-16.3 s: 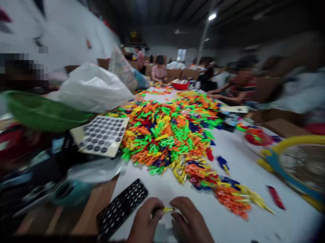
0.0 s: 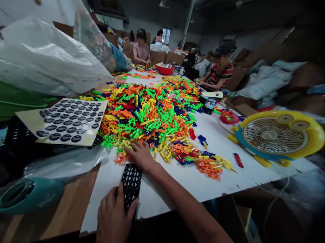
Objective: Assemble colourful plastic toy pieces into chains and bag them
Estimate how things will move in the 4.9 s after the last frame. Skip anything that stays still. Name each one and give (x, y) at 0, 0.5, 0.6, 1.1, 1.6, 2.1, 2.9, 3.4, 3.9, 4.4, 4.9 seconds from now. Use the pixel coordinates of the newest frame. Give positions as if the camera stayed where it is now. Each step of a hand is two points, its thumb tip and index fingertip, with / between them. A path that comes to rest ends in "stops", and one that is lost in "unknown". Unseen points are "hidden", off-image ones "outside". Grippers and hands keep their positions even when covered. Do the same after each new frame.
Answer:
black perforated plastic tray: (130, 189) (122, 187) (116, 194) (110, 201) stops
orange plastic toy figure: hidden hidden hidden (134, 150) (136, 148) (138, 170) (145, 180) (180, 151) stops
green plastic toy figure: hidden hidden hidden hidden hidden (128, 159) (128, 159) (131, 157) (130, 166) (140, 176) (141, 177)
yellow pen-shaped stick: hidden hidden hidden (164, 162) (160, 159) (161, 166) (164, 185) (191, 163) (158, 171) (158, 187) (157, 188)
small yellow plastic toy piece: hidden (151, 160) (151, 160) (151, 160) (151, 160) (152, 168) (153, 184) hidden hidden hidden hidden
small yellow plastic toy piece: hidden hidden hidden hidden hidden hidden hidden hidden (152, 172) (149, 183) (148, 182)
left hand: (131, 196)/(120, 185) (131, 194)/(125, 180) (140, 190)/(137, 176) (135, 162)/(136, 158) (140, 153)/(136, 148) (140, 164)/(139, 166) (145, 178)/(146, 177) (135, 159)/(130, 155) (133, 161)/(132, 159) (140, 174)/(137, 172) (140, 178)/(137, 175)
right hand: (128, 157)/(124, 148) (170, 163)/(162, 157) (170, 167)/(161, 161) (164, 166)/(162, 166) (162, 161)/(162, 160) (161, 170)/(160, 168) (154, 186)/(156, 187) (185, 159)/(182, 155) (152, 174)/(152, 175) (150, 186)/(151, 188) (150, 186)/(151, 188)

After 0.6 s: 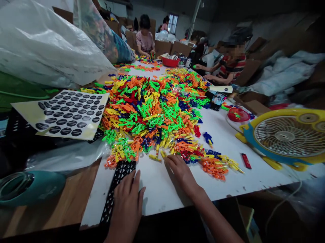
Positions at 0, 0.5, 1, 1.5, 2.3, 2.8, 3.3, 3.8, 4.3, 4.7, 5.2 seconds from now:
black perforated plastic tray: (117, 190) (110, 197) stops
orange plastic toy figure: hidden (136, 147) (138, 144) (139, 168) (146, 179) (184, 149) stops
green plastic toy figure: hidden hidden hidden (129, 157) (129, 157) (132, 154) (131, 164) (141, 175) (141, 176) (142, 176) (145, 177)
yellow pen-shaped stick: hidden (166, 160) (162, 156) (163, 164) (166, 185) (195, 163) (160, 170) (159, 187) (159, 187) (161, 187) (167, 187)
small yellow plastic toy piece: (155, 159) (155, 159) (155, 159) (155, 167) (154, 183) hidden hidden hidden hidden hidden hidden
small yellow plastic toy piece: hidden hidden hidden hidden hidden hidden (154, 170) (150, 182) (149, 181) (151, 180) (154, 181)
left hand: (140, 188)/(138, 174) (136, 159)/(137, 154) (141, 150)/(137, 144) (141, 162)/(140, 163) (147, 177)/(147, 176) (136, 156)/(131, 152) (134, 158)/(134, 156) (141, 172)/(138, 169) (141, 176)/(138, 174) stops
right hand: (173, 165)/(164, 159) (167, 165)/(164, 164) (164, 159)/(164, 158) (163, 168)/(162, 167) (155, 185)/(158, 186) (189, 159)/(186, 154) (154, 173)/(154, 173) (152, 185)/(152, 187) (151, 185)/(152, 187) (153, 184)/(156, 187) (154, 184)/(158, 186)

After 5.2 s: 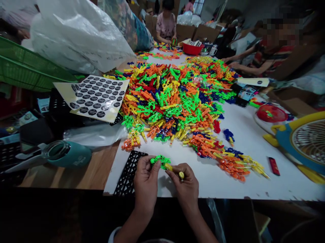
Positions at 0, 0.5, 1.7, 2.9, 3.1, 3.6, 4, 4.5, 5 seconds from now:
green plastic toy figure: (161, 161) (156, 165) (218, 151) stops
yellow plastic toy figure: hidden hidden hidden hidden hidden (135, 136) (135, 136) (134, 134) (147, 150)
yellow pen-shaped stick: (181, 175) (175, 181) (221, 166) (191, 155) (177, 159) (175, 159) (178, 154) (174, 158) (177, 161)
left hand: (160, 161)/(155, 159) (156, 162)/(151, 162) (166, 161)/(163, 156) (158, 164)/(159, 156) (160, 166)/(162, 159) (149, 159)/(151, 154) (127, 145)/(127, 140) (138, 135)/(131, 134) (150, 146)/(147, 143)
right hand: (169, 170)/(172, 172) (167, 173)/(163, 173) (211, 159)/(209, 154) (190, 155)/(185, 146) (175, 158)/(178, 159) (174, 161)/(174, 159) (177, 156)/(175, 154) (178, 159)/(172, 159) (171, 161)/(169, 156)

